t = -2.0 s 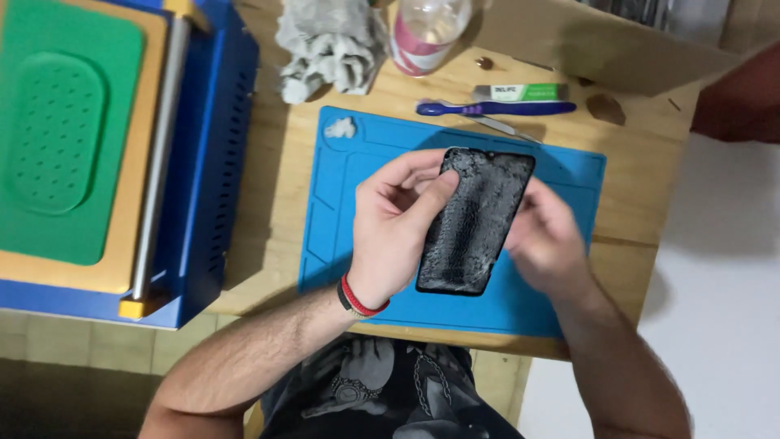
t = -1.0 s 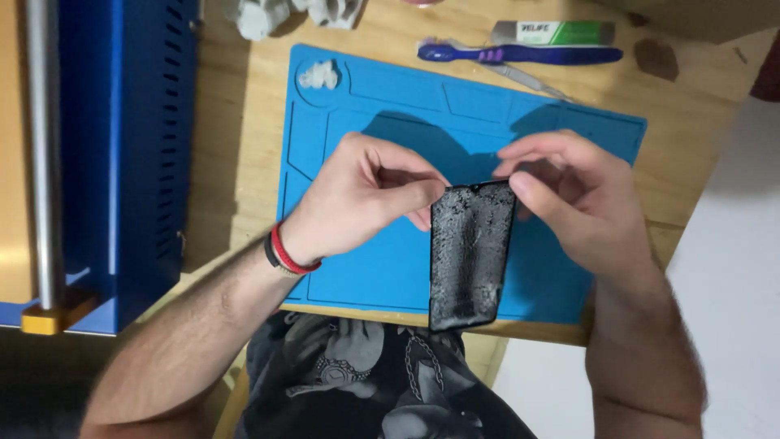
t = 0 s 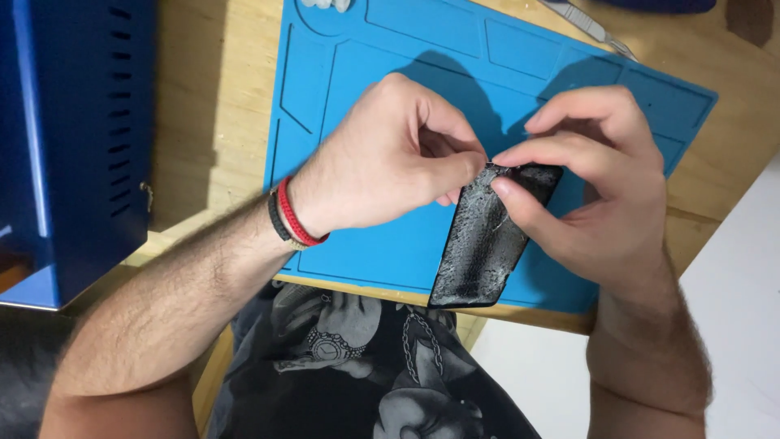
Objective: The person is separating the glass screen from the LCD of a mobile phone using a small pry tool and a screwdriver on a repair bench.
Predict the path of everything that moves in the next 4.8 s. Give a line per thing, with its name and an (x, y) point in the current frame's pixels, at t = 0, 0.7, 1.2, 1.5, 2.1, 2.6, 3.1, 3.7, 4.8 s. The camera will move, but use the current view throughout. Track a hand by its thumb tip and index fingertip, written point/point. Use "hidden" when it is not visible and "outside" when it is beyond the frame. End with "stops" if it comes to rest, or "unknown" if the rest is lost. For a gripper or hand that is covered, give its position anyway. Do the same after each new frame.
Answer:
cracked phone screen assembly: (487, 234) (486, 234) (485, 234) (483, 238) (486, 238) (474, 245) (494, 239) (505, 204) (490, 184)
short black-edged glass shard: hidden hidden hidden hidden (503, 166) (538, 116) hidden hidden hidden
left hand: (474, 162)/(473, 196) (470, 163)/(473, 196) (471, 162)/(472, 198) (480, 166)/(476, 199) (469, 170)/(453, 198) (472, 175)/(448, 199) (484, 165)/(489, 182) (472, 114)/(490, 106) (482, 96)/(484, 138)
right hand: (497, 170)/(505, 157) (496, 171)/(507, 160) (498, 173)/(511, 165) (519, 166)/(514, 171) (513, 159)/(508, 161) (542, 109)/(549, 116) (532, 129)/(540, 138) (540, 174)/(541, 133) (530, 141)/(570, 95)

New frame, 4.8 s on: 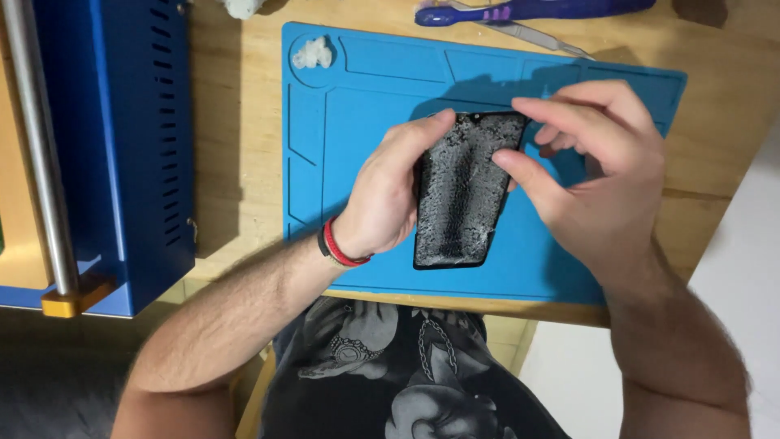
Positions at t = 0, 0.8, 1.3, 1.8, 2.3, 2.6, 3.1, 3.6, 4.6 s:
cracked phone screen assembly: (464, 189) (464, 191) (471, 190) (450, 164) (423, 93) (468, 176) (512, 206) (490, 214) (480, 176)
left hand: (444, 116)/(451, 150) (447, 124)/(420, 149) (459, 129)/(501, 131) (454, 123)/(436, 71) (432, 111)/(406, 70) (296, 212)/(399, 173) (509, 195)/(514, 181) (496, 192)/(524, 167) (465, 144)/(466, 105)
right hand: (496, 147)/(520, 104) (497, 151)/(528, 116) (528, 145)/(548, 129) (486, 211)/(521, 220) (491, 198)/(505, 142) (565, 144)/(578, 115) (546, 155)/(548, 135) (530, 150)/(540, 138) (505, 191)/(501, 151)

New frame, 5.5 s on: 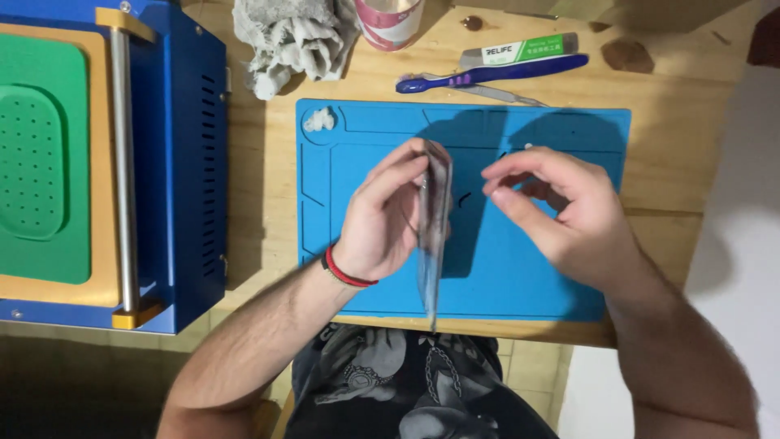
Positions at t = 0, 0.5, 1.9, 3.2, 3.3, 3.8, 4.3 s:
cracked phone screen assembly: (433, 232) (445, 281) (425, 244) (376, 219) stops
yellow and black pry tool: (558, 184) (558, 184) (558, 184) (532, 221) (529, 226) (519, 253) (513, 252)
left hand: (428, 161)/(439, 168) (491, 223)/(492, 260) (431, 289)/(451, 220) (435, 251)/(434, 211) (433, 253)/(431, 213) (434, 247)/(434, 219) (435, 245)/(430, 221)
right hand: (495, 191)/(485, 181) (484, 233)/(489, 228) (610, 137)/(599, 143) (551, 240)/(519, 209) (546, 245)/(512, 216) (520, 261)/(517, 261) (505, 258)/(519, 275)

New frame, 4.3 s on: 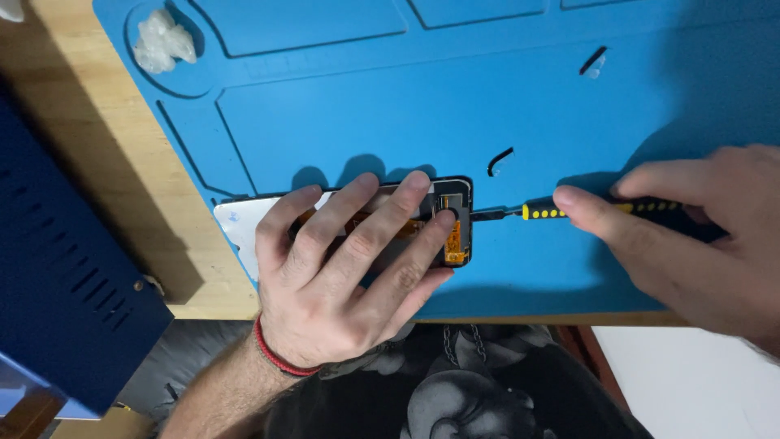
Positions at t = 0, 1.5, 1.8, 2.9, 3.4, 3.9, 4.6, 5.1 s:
yellow and black pry tool: (591, 210) (582, 214) (582, 212) (582, 236) (576, 231) (575, 233) (577, 243) (574, 242)
right hand: (575, 219)/(593, 235) (589, 252)/(543, 198) (587, 240)/(589, 245) (580, 264)/(569, 211) (565, 250)/(584, 237) (567, 250)/(579, 237) (568, 271)/(573, 230) (580, 273)/(547, 227)

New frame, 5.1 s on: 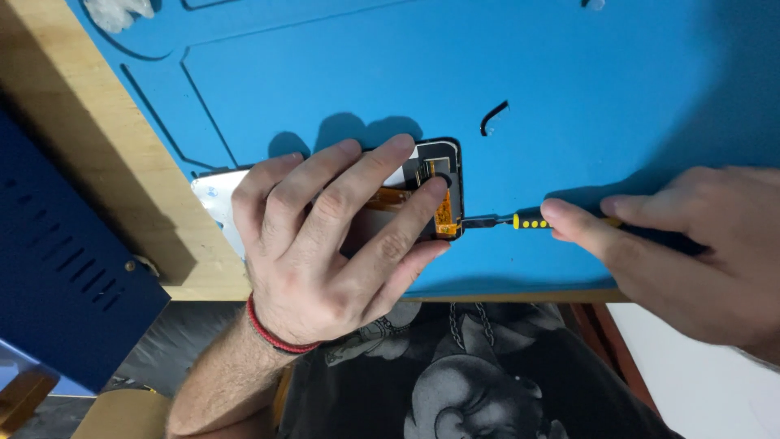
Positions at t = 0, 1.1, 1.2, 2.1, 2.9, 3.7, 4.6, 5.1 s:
cracked phone screen assembly: (331, 199) (325, 202) (326, 202) (384, 202) (403, 212) (401, 214) (402, 213) (410, 205)
yellow and black pry tool: (583, 219) (527, 294) (528, 296) (633, 168) (621, 201) (607, 201) (589, 207) (576, 204)
left hand: (450, 248)/(441, 182) (447, 253)/(436, 178) (449, 254)/(436, 179) (466, 209)/(428, 127) (481, 196)/(422, 118) (475, 195)/(422, 120) (497, 194)/(404, 109) (482, 197)/(409, 111)
right hand: (588, 251)/(554, 204) (508, 293)/(513, 263) (508, 293)/(515, 265) (621, 188)/(610, 144) (616, 204)/(583, 180) (603, 210)/(581, 183) (562, 214)/(590, 189) (574, 236)/(551, 178)

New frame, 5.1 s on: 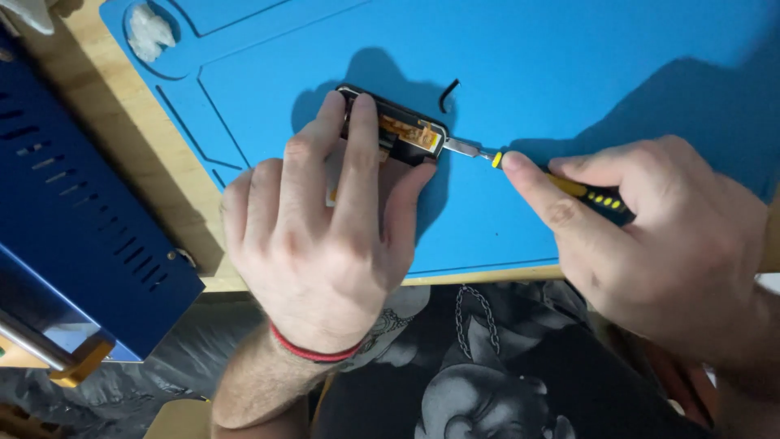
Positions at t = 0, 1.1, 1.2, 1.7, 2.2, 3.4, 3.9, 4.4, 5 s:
cracked phone screen assembly: (372, 177) (396, 163) (394, 170) outside (257, 115) (439, 234) (442, 233) (427, 232) (426, 230)
yellow and black pry tool: (558, 183) (675, 155) (667, 136) (601, 165) stops
left hand: (427, 164)/(368, 101) (454, 184)/(372, 103) (451, 191)/(373, 104) outside/(286, 392) (120, 153)/outside (370, 185)/(442, 63) (348, 131)/(531, 116) (328, 135)/(513, 173) (402, 151)/(452, 138)
right hand: (562, 215)/(529, 160) (654, 151)/(665, 138) (646, 132)/(663, 121) (417, 287)/(327, 104) (409, 236)/(387, 184) (474, 145)/(479, 101) (464, 117)/(454, 117) (446, 128)/(449, 122) (433, 137)/(448, 119)

